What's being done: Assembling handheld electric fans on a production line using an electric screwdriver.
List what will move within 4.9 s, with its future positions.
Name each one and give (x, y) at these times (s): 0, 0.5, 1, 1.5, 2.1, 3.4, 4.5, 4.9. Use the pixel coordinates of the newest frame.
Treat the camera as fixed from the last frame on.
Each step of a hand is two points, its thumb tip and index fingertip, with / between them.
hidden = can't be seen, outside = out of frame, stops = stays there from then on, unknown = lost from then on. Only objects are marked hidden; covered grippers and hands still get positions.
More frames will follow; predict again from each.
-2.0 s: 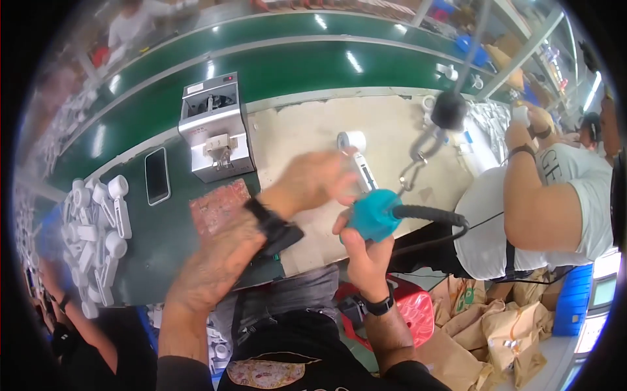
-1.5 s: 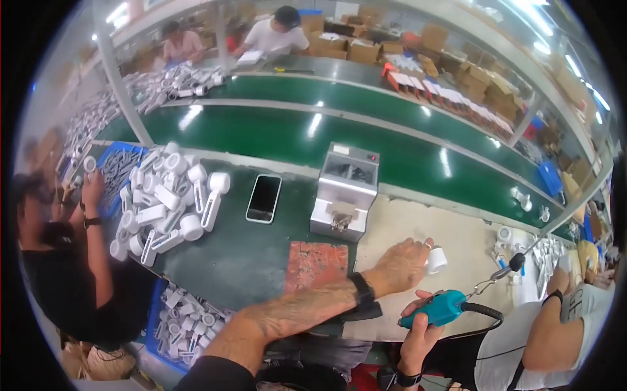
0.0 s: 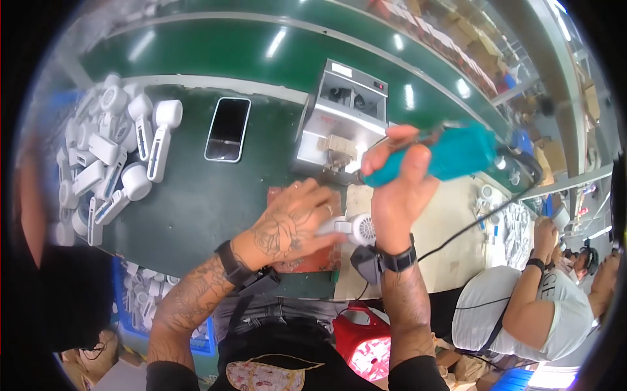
teal electric screwdriver: (436, 158) (399, 126) (420, 187) (416, 177) (394, 129) (439, 233) (452, 297) (464, 302)
white handheld fan: (345, 228) (336, 220) (337, 224) (341, 221) (334, 221) (355, 242) hidden hidden
white handheld fan: hidden hidden hidden (441, 223) (441, 223) (441, 223) (441, 223) (429, 207)
left hand: (334, 235)/(335, 210) (332, 235)/(332, 200) (336, 237)/(335, 207) (336, 235)/(335, 202) (331, 233)/(334, 201) (336, 252)/(342, 231) (438, 232)/(425, 215) (426, 216)/(419, 202)
right hand: (428, 148)/(389, 134) (371, 118)/(354, 123) (401, 183)/(376, 172) (391, 179)/(372, 178) (368, 124)/(356, 123) (445, 231)/(409, 220) (438, 309)/(415, 278) (454, 309)/(436, 283)

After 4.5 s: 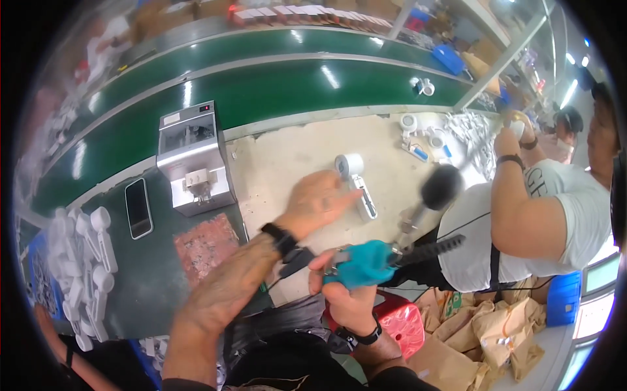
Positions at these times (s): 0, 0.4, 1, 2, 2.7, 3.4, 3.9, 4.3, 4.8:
teal electric screwdriver: (362, 265) (391, 263) (317, 245) (260, 221) (266, 226) (271, 193) (211, 130) (204, 137) (252, 176)
white handheld fan: (357, 183) (334, 177) (247, 249) (242, 259) (240, 259) (242, 251) (233, 240) (233, 241) (236, 245)
left hand: (354, 196)/(335, 187) (334, 188)/(323, 179) (245, 263)/(236, 248) (247, 268)/(234, 252) (245, 265)/(235, 249) (241, 260)/(236, 248) (228, 244)/(223, 230) stops
right hand: (327, 290)/(316, 261) (363, 280)/(353, 253) (302, 265)/(278, 231) (229, 242)/(224, 205) (235, 250)/(227, 210) (241, 207)/(228, 178) (170, 145)/(178, 146) (171, 153)/(179, 161) (209, 195)/(217, 186)

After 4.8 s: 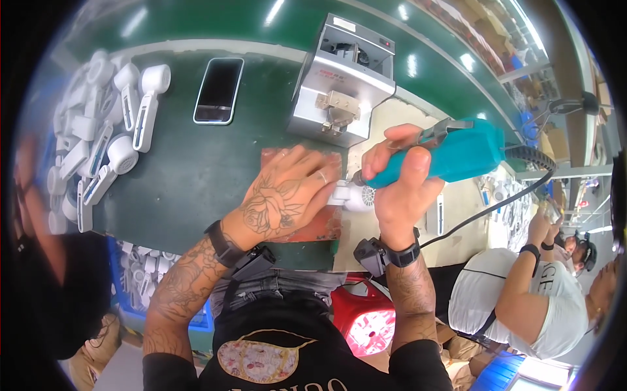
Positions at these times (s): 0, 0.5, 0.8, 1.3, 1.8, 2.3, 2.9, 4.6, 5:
teal electric screwdriver: (443, 156) (429, 145) (433, 148) (479, 166) (462, 131) (469, 214) (454, 200) stops
white handheld fan: (343, 195) (341, 195) (342, 198) (347, 196) (350, 191) (344, 190) (253, 155) (277, 180) (281, 182)
thin green-handled manual screwdriver: (342, 240) (342, 240) (342, 240) (342, 240) (342, 240) (342, 240) (342, 240) (320, 244) (320, 246)
left hand: (325, 191)/(333, 174) (327, 190)/(332, 170) (325, 194)/(327, 171) (321, 202)/(331, 184) (334, 199)/(347, 174) (333, 201)/(342, 176) (231, 160)/(276, 159) (269, 209)/(260, 175) (274, 210)/(263, 176)
right hand: (423, 153)/(387, 133) (394, 145)/(374, 148) (402, 142)/(376, 141) (493, 156)/(444, 136) (457, 117)/(410, 108) (486, 231)/(440, 170) (398, 241)/(426, 225) (327, 264)/(328, 241) (326, 264)/(322, 242)

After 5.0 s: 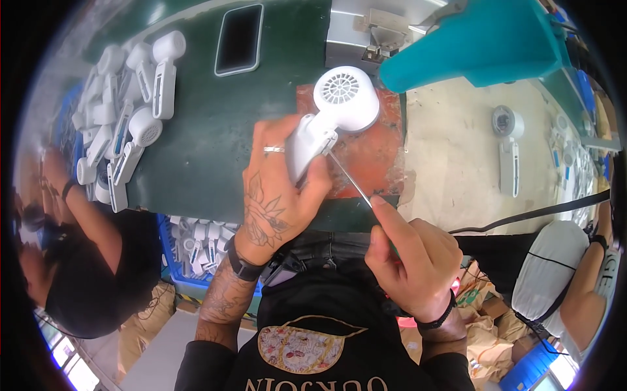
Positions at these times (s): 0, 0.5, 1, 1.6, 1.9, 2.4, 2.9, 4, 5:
teal electric screwdriver: (475, 47) (475, 47) (475, 47) (475, 47) (475, 47) (508, 102) (554, 206) (550, 94) (529, 135)
white handheld fan: (323, 124) (323, 123) (325, 123) (322, 122) (291, 116) (313, 137) (414, 141) (412, 139) (417, 132)
thin green-handled manual screwdriver: (372, 205) (375, 202) (370, 208) (394, 204) (430, 188) (421, 173) stops
left hand: (316, 160)/(299, 118) (312, 157)/(298, 117) (311, 156)/(298, 116) (305, 153)/(291, 118) (287, 147)/(263, 117) (308, 150)/(307, 121) (385, 159)/(401, 129) (385, 146)/(395, 115) (388, 147)/(401, 114)
right hand: (384, 229)/(377, 199) (390, 223)/(384, 194) (381, 228)/(377, 201) (399, 225)/(404, 194) (418, 213)/(432, 183) (500, 118)/(502, 70) (564, 204)/(524, 155) (524, 54)/(459, 41) (491, 135)/(459, 120)

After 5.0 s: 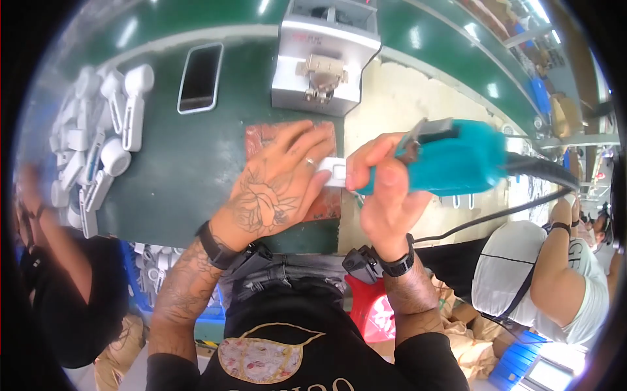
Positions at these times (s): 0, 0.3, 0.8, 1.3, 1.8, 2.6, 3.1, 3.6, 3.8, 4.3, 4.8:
teal electric screwdriver: (441, 159) (484, 188) (466, 136) (440, 143) (442, 139) (438, 142) (434, 144) (435, 148) (438, 147) (429, 144) (452, 156)
white handheld fan: (335, 172) (345, 219) (193, 136) (155, 141) (129, 148) (46, 152) hidden hidden hidden hidden hidden
left hand: (325, 182)/(335, 153) (325, 204)/(330, 171) (209, 151)/(236, 159) (182, 158)/(189, 156) (187, 152)/(183, 149) (56, 153)/(65, 141) (131, 135)/(138, 124) (221, 141)/(216, 137) (224, 139)/(219, 140) (224, 144)/(219, 147) (332, 128)/(328, 132)
right hand: (392, 168)/(376, 156) (494, 185)/(468, 156) (458, 120)/(452, 116) (422, 132)/(415, 120) (425, 132)/(412, 117) (421, 134)/(408, 120) (416, 136)/(406, 123) (412, 141)/(408, 122) (414, 140)/(409, 121) (407, 133)/(409, 103) (418, 160)/(417, 140)

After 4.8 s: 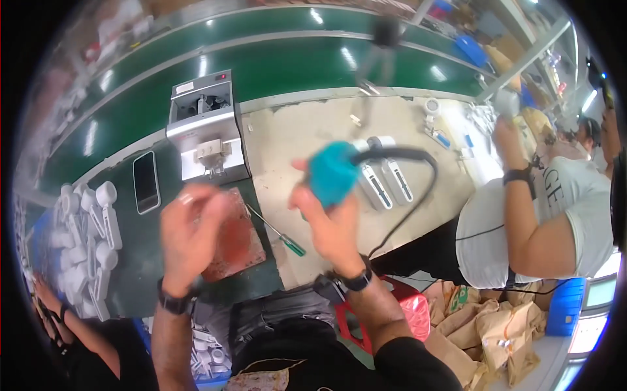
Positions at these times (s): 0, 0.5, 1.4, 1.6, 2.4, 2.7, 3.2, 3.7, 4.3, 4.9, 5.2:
teal electric screwdriver: (333, 173) (412, 264) (233, 246) (267, 248) (202, 224) (209, 224) (217, 227) (234, 223) (296, 220) (230, 162) (230, 162)
white handheld fan: (371, 180) (350, 174) (259, 235) (269, 239) (255, 241) (255, 242) (248, 244) (251, 243) (226, 253) (241, 261) (238, 261)
left hand: (217, 199)/(219, 202) (368, 200)/(356, 184) (252, 248)/(245, 228) (268, 253)/(258, 234) (254, 255)/(241, 231) (255, 255)/(241, 241) (250, 256)/(236, 243) (251, 253)/(246, 230) (221, 264)/(229, 256) (229, 268)/(252, 252) (226, 269)/(246, 254)
right hand: (294, 194)/(298, 174) (380, 272)/(375, 234) (312, 259)/(284, 194) (307, 260)/(274, 205) (238, 239)/(232, 190) (241, 238)/(230, 190) (238, 244)/(227, 191) (246, 242)/(229, 193) (323, 216)/(320, 181) (252, 289)/(240, 256) (254, 290)/(244, 265)

